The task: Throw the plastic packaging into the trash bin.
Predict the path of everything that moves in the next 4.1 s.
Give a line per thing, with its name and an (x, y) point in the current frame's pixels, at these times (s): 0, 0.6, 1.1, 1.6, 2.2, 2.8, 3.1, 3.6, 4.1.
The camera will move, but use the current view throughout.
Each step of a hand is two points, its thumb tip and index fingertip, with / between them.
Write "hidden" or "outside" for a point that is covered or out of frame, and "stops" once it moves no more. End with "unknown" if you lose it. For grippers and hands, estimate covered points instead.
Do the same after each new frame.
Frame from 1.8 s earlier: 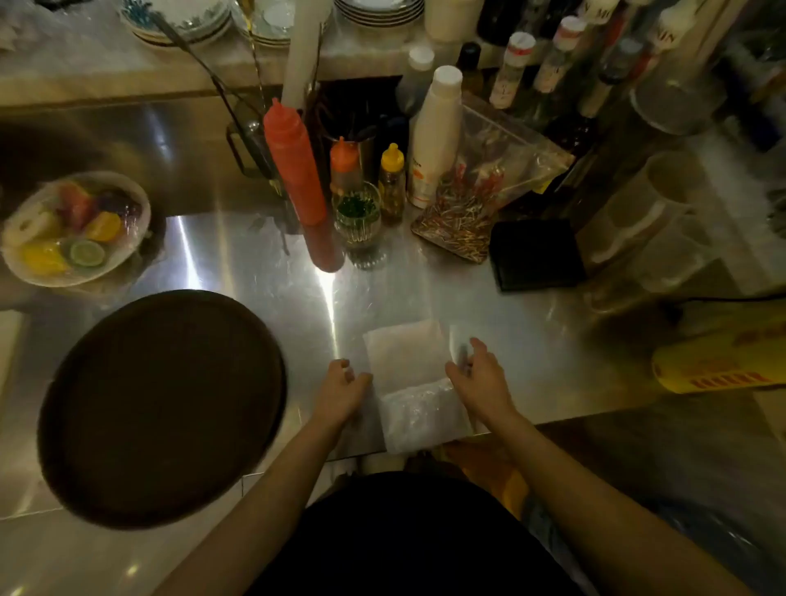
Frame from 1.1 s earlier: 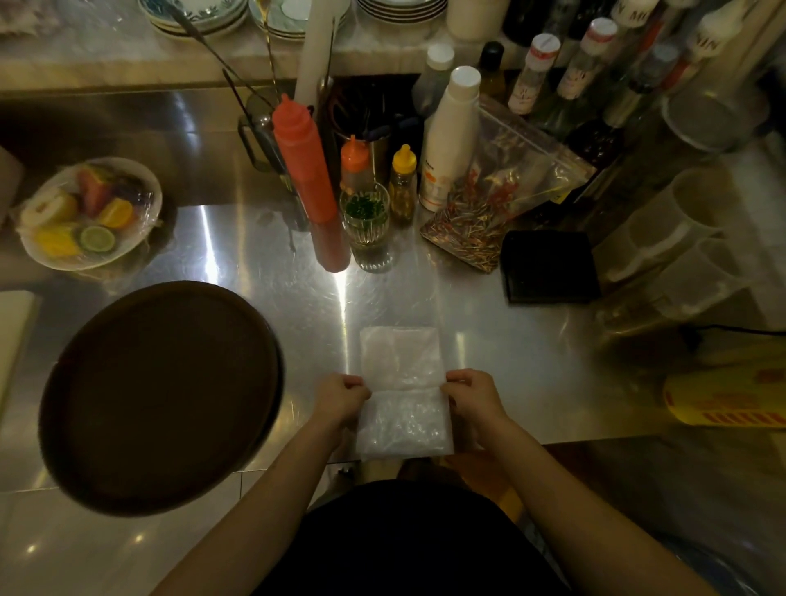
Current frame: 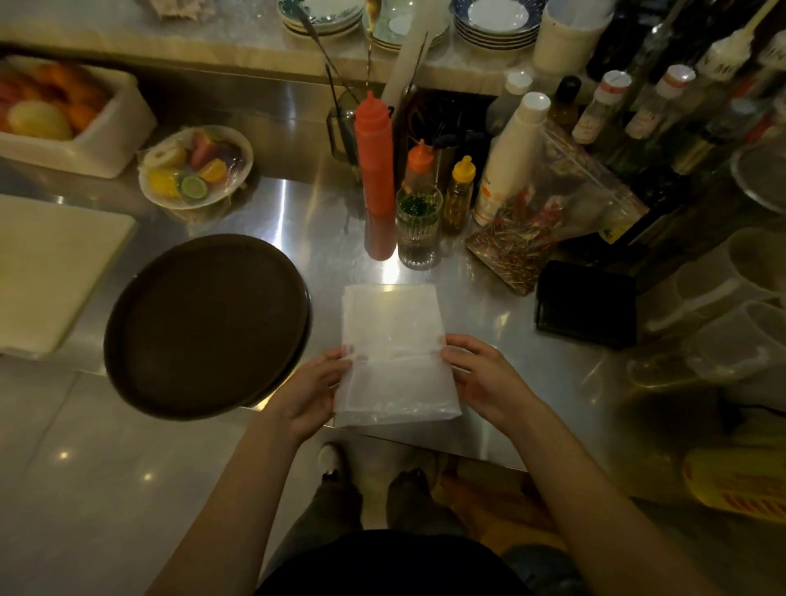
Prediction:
clear plastic packaging: (394, 355) (270, 407) (95, 538) outside outside outside outside outside outside
left hand: (353, 367)/(360, 353) (199, 466)/(221, 429) outside outside outside outside outside outside outside
right hand: (439, 352)/(434, 340) (300, 411)/(291, 394) (85, 571)/(73, 543) outside outside outside outside outside outside

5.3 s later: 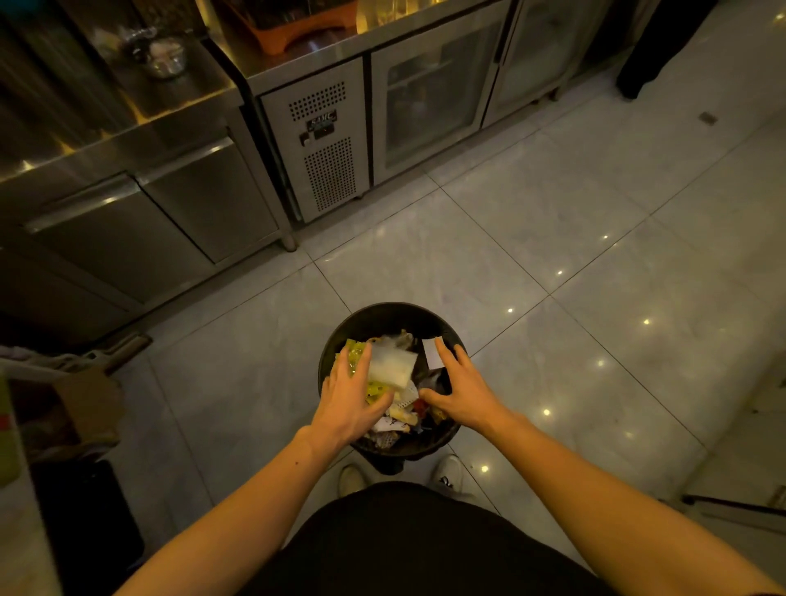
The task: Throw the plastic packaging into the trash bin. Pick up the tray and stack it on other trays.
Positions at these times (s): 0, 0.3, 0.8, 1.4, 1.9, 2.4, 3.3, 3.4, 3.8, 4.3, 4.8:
left hand: (393, 388)/(367, 340) (387, 377)/(363, 337) (376, 376)/(360, 336) (387, 403)/(386, 356) (561, 517)/(556, 447) outside outside outside outside outside outside
right hand: (418, 389)/(438, 334) (420, 378)/(439, 327) (407, 384)/(427, 335) (420, 408)/(441, 363) (610, 548)/(657, 504) outside outside outside outside outside outside

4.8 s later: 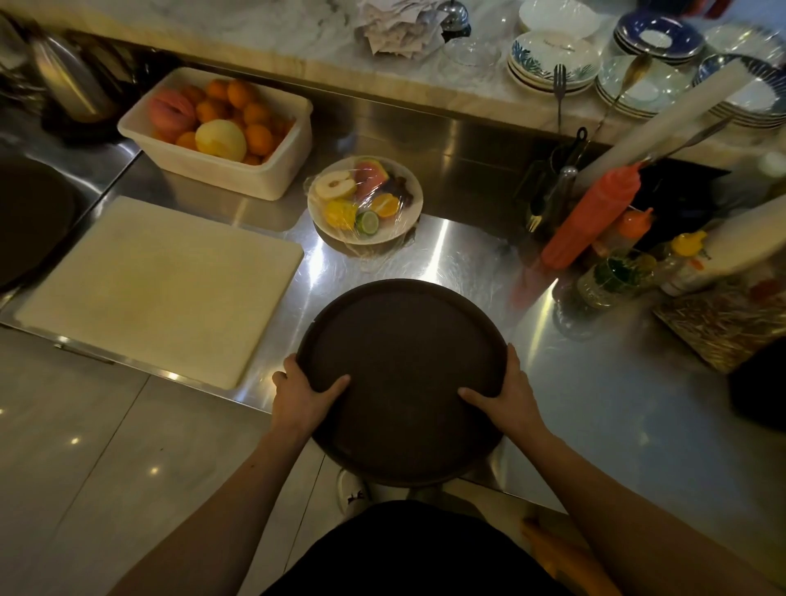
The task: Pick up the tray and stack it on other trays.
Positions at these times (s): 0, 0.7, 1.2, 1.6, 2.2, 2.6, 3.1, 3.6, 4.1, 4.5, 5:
round dark brown tray: (403, 381) (400, 378) (353, 378) (239, 405) outside outside outside outside outside outside outside
left hand: (350, 378)/(301, 358) (337, 380)/(290, 378) (277, 406)/(218, 413) (131, 473)/(60, 503) outside outside outside outside outside outside outside
right hand: (455, 389)/(503, 346) (478, 357)/(487, 348) (426, 339)/(436, 326) (301, 348)/(317, 325) outside/(16, 405) outside outside outside outside outside outside/(43, 231)

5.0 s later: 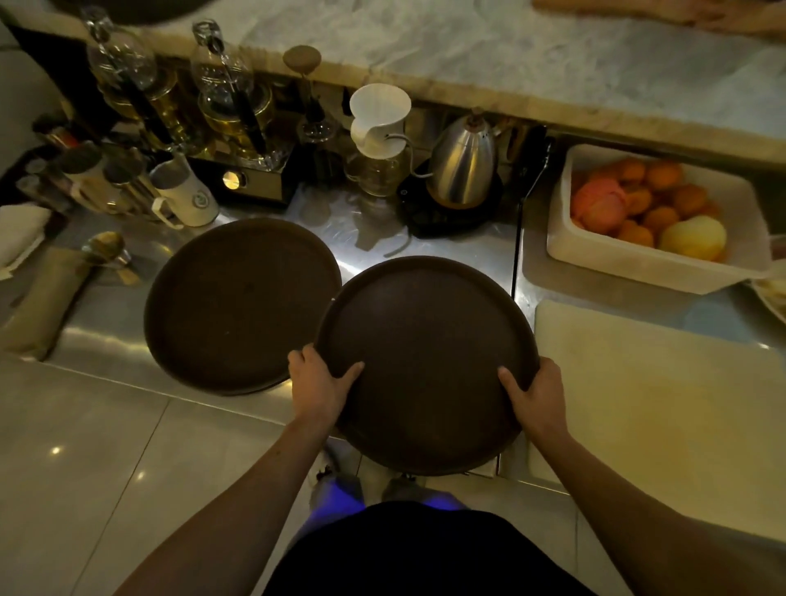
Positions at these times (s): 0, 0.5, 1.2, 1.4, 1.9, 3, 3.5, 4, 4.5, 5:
round dark brown tray: (242, 306) (242, 306) (242, 306) (242, 306) (242, 306) (248, 304) (258, 308) (251, 297) (224, 285) (228, 269)
left hand: (361, 362)/(317, 345) (362, 353)/(318, 333) (360, 355)/(314, 337) (358, 358)/(313, 338) (358, 359)/(311, 332) (181, 343)/(143, 348) (184, 335)/(153, 339) (174, 326)/(135, 323) (151, 326)/(106, 323) (150, 309)/(101, 302)
right hand: (499, 364)/(526, 362) (496, 366)/(525, 370) (491, 373)/(521, 377) (489, 375)/(518, 379) (489, 378)/(517, 378) (302, 262)/(321, 230) (308, 274)/(333, 253) (310, 271)/(331, 246) (288, 255)/(307, 228) (301, 241)/(322, 210)

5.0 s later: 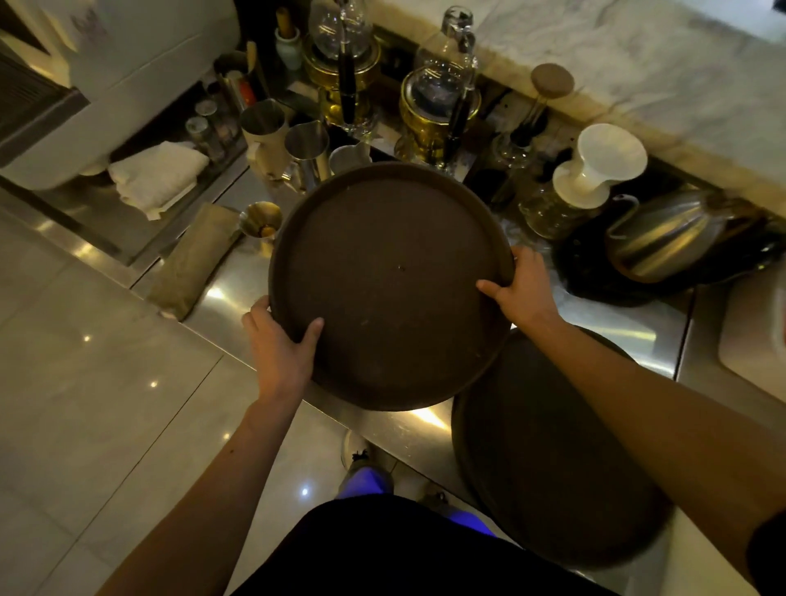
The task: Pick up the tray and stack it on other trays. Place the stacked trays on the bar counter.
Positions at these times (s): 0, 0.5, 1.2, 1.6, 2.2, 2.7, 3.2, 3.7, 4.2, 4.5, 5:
round dark brown tray: (392, 286) (519, 339) (592, 435) (580, 450) (572, 448) (571, 446) (571, 447) (604, 432) (616, 379) (533, 281) (341, 74)
left hand: (321, 319)/(273, 296) (436, 342)/(398, 305) (513, 409)/(489, 363) (502, 422)/(483, 381) (494, 417)/(472, 380) (494, 394)/(466, 377) (511, 400)/(467, 374) (533, 377)/(481, 343) (511, 316)/(439, 277) (410, 211)/(331, 172) outside
right hand: (483, 283)/(512, 254) (608, 362)/(648, 342) (666, 484)/(705, 478) (649, 500)/(685, 493) (646, 496)/(681, 488) (655, 486)/(667, 488) (652, 482)/(669, 487) (703, 464)/(719, 465) (752, 387)/(777, 374) (703, 289)/(750, 268) (536, 54)/(587, 63)

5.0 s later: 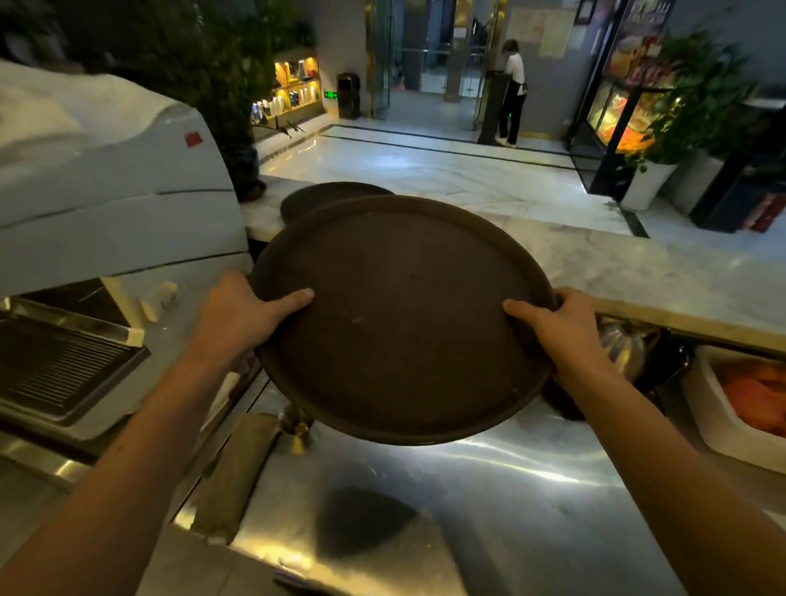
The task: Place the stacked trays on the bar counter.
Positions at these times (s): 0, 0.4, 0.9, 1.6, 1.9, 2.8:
round dark brown tray: (403, 317) (390, 242) (390, 178) (358, 173) (349, 189) (343, 213)
left hand: (311, 282)/(259, 277) (305, 214)/(261, 219) (323, 151)/(291, 167) (302, 156)/(289, 167) (292, 176)/(281, 187) (285, 197)/(277, 200)
right hand: (504, 291)/(526, 286) (483, 215)/(507, 216) (463, 160)/(482, 161) (409, 158)/(426, 161) (396, 173)/(411, 175) (385, 201)/(404, 204)

